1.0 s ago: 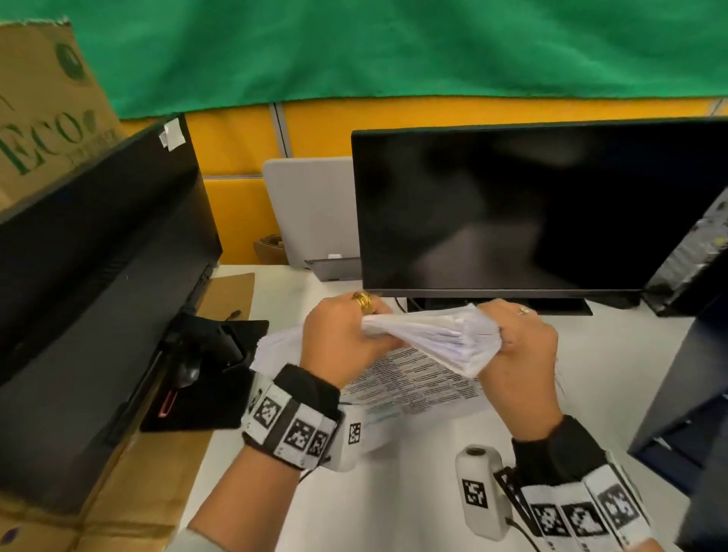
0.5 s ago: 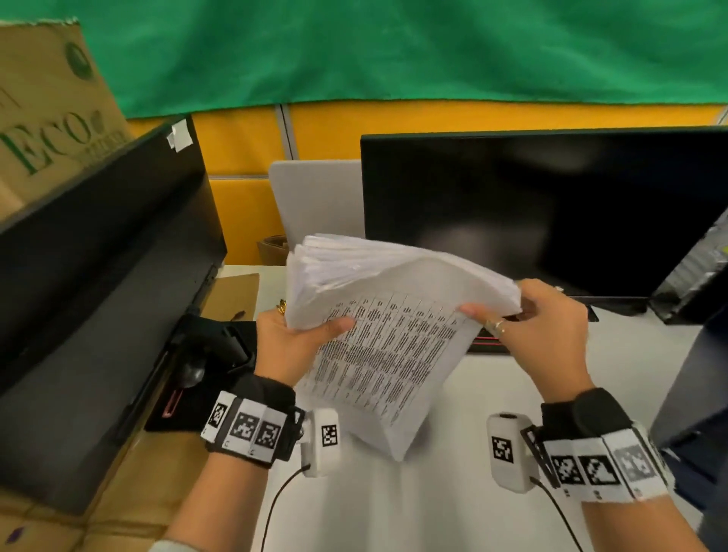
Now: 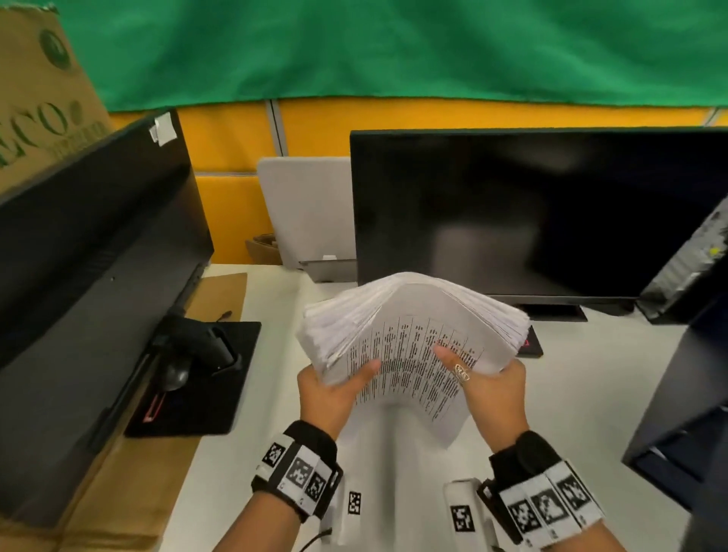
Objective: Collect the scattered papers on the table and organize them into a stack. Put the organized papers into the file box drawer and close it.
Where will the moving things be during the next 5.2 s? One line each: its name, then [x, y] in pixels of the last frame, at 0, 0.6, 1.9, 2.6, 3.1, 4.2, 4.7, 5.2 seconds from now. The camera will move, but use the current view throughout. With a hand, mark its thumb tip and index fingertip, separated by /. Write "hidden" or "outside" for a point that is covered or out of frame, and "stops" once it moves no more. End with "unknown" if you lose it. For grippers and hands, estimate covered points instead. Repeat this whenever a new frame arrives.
thick stack of printed papers: [409, 347] [423, 361] [413, 363] [413, 360] [417, 360] [461, 372] outside outside
left hand: [381, 366]/[362, 339] [385, 376]/[364, 336] [305, 293]/[322, 280] [377, 356]/[363, 336] [366, 372]/[354, 344] [407, 321]/[409, 306] [571, 463]/[580, 366] outside
right hand: [436, 353]/[454, 329] [443, 374]/[460, 339] [538, 304]/[492, 320] [432, 379]/[447, 344] [438, 390]/[452, 354] [557, 390]/[551, 368] outside outside

